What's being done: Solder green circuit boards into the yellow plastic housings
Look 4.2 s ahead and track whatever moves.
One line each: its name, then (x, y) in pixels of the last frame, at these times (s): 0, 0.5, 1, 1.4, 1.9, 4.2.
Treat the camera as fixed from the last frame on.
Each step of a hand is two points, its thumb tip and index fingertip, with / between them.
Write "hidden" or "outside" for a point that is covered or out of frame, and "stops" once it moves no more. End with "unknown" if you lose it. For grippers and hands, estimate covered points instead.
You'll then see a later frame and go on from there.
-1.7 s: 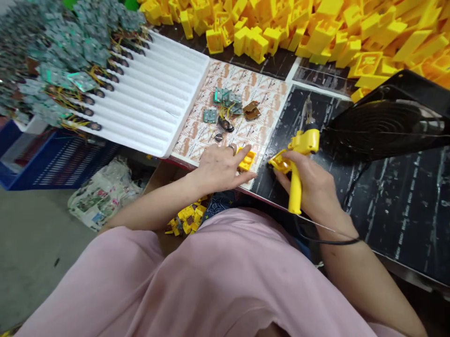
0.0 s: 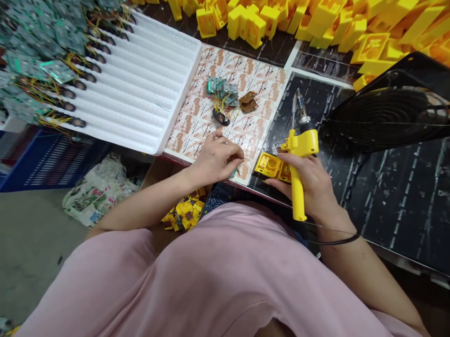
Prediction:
yellow soldering gun: (302, 144) (335, 160) (336, 191) (309, 190) (325, 189) (346, 182)
left hand: (239, 159)/(240, 161) (249, 154)/(250, 157) (258, 155)/(253, 159) (258, 156)/(253, 157) (258, 155)/(252, 157) (256, 163)/(252, 163)
right hand: (268, 179)/(276, 156) (300, 197)/(305, 173) (332, 200)/(357, 181) (299, 201)/(322, 206) (308, 213)/(324, 196) (332, 209)/(362, 181)

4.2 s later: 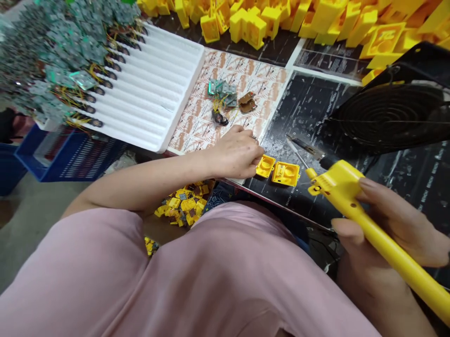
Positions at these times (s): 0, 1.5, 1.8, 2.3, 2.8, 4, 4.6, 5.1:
yellow soldering gun: (340, 184) (327, 155) (328, 158) (306, 157) (306, 156) hidden (300, 196) (321, 197)
yellow plastic housing: (286, 174) (285, 171) (283, 176) (266, 176) (266, 172) (266, 166) stops
green circuit board with buzzer: hidden (268, 37) (239, 131) (230, 147) (233, 147) hidden hidden hidden
left hand: (252, 162)/(249, 163) (260, 29)/(278, 18) (236, 126)/(244, 117) (241, 148)/(239, 137) (240, 149)/(240, 150) (254, 156)/(253, 158) (258, 154)/(251, 156) (257, 154)/(251, 156)
right hand: (325, 213)/(358, 184) (283, 183)/(292, 164) (280, 189)/(292, 166) (267, 188)/(274, 165) (266, 184)/(275, 163) unknown

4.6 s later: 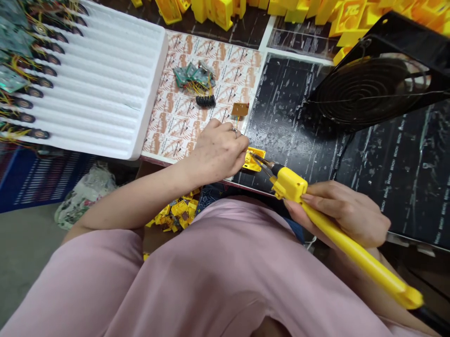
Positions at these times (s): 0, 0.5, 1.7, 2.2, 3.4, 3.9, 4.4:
yellow soldering gun: (290, 185) (309, 183) (312, 187) (299, 186) hidden hidden (425, 168)
yellow plastic housing: hidden hidden hidden hidden hidden (318, 59) (274, 125)
left hand: (243, 147)/(237, 150) (243, 147)/(236, 150) (240, 152)/(241, 159) (241, 155)/(237, 162) (278, 56)/(286, 54) (317, 71)/(330, 53) (273, 112)/(288, 117)
right hand: (290, 200)/(309, 206) (301, 198)/(320, 197) (309, 199)/(332, 179) (299, 197)/(313, 203) unknown

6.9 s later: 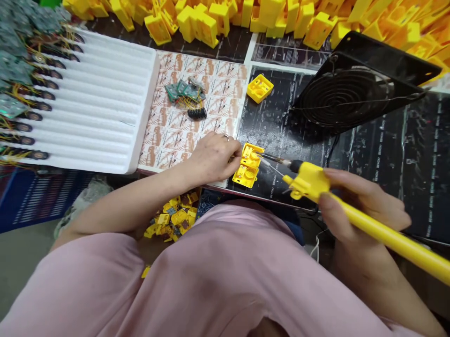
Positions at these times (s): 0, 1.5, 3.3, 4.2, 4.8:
yellow soldering gun: (310, 182) (302, 180) (307, 172) (315, 168) (339, 169)
left hand: (236, 155)/(235, 157) (235, 155)/(233, 155) (240, 147)/(239, 147) (243, 142)/(239, 145) (236, 129)/(242, 121)
right hand: (302, 208)/(310, 177) (306, 198)/(311, 195) (303, 187)/(327, 163) (303, 180)/(318, 187) (325, 181)/(373, 163)

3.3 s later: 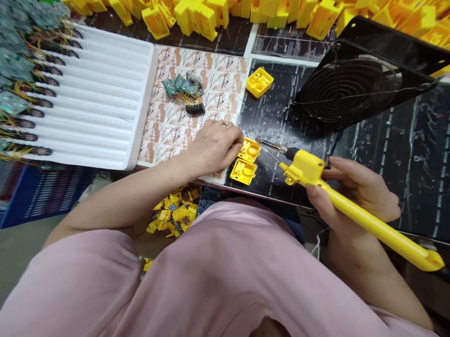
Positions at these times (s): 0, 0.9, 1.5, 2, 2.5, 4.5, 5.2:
yellow soldering gun: (306, 168) (314, 164) (339, 165) (292, 170) (310, 165) hidden (273, 143)
yellow plastic housing: hidden hidden hidden hidden hidden (246, 114) (243, 167)
left hand: (238, 143)/(238, 143) (241, 138)/(237, 142) (233, 124)/(240, 117) (239, 141)/(237, 138) (240, 140)/(236, 140) (245, 123)/(246, 103) (217, 158)/(224, 136)
right hand: (301, 184)/(326, 159) (301, 177)/(316, 184) (325, 178)/(375, 159) (291, 183)/(305, 171) (301, 179)/(321, 160) unknown

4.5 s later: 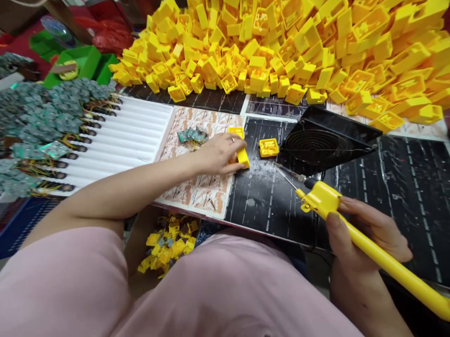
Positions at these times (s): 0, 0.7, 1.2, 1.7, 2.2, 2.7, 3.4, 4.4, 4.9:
yellow soldering gun: hidden (265, 186) (284, 184) (268, 185) (265, 177) (255, 175) (280, 180) (234, 174) (232, 175)
yellow plastic housing: (243, 157) (241, 206) (257, 209) (252, 209) (251, 203) (255, 202) (261, 202) (265, 203) (265, 203)
yellow plastic housing: hidden (225, 184) (231, 204) (231, 195) (228, 197) (240, 199) (243, 199) hidden hidden
yellow plastic housing: hidden (225, 161) (225, 161) (225, 161) (212, 175) (218, 196) (222, 198) stops
left hand: (242, 165)/(243, 148) (218, 195)/(225, 176) (223, 219)/(229, 188) (238, 201)/(226, 176) (219, 179)/(217, 165) (221, 206)/(223, 182) (211, 134)/(207, 126) (200, 195)/(195, 188) (203, 190)/(209, 187)

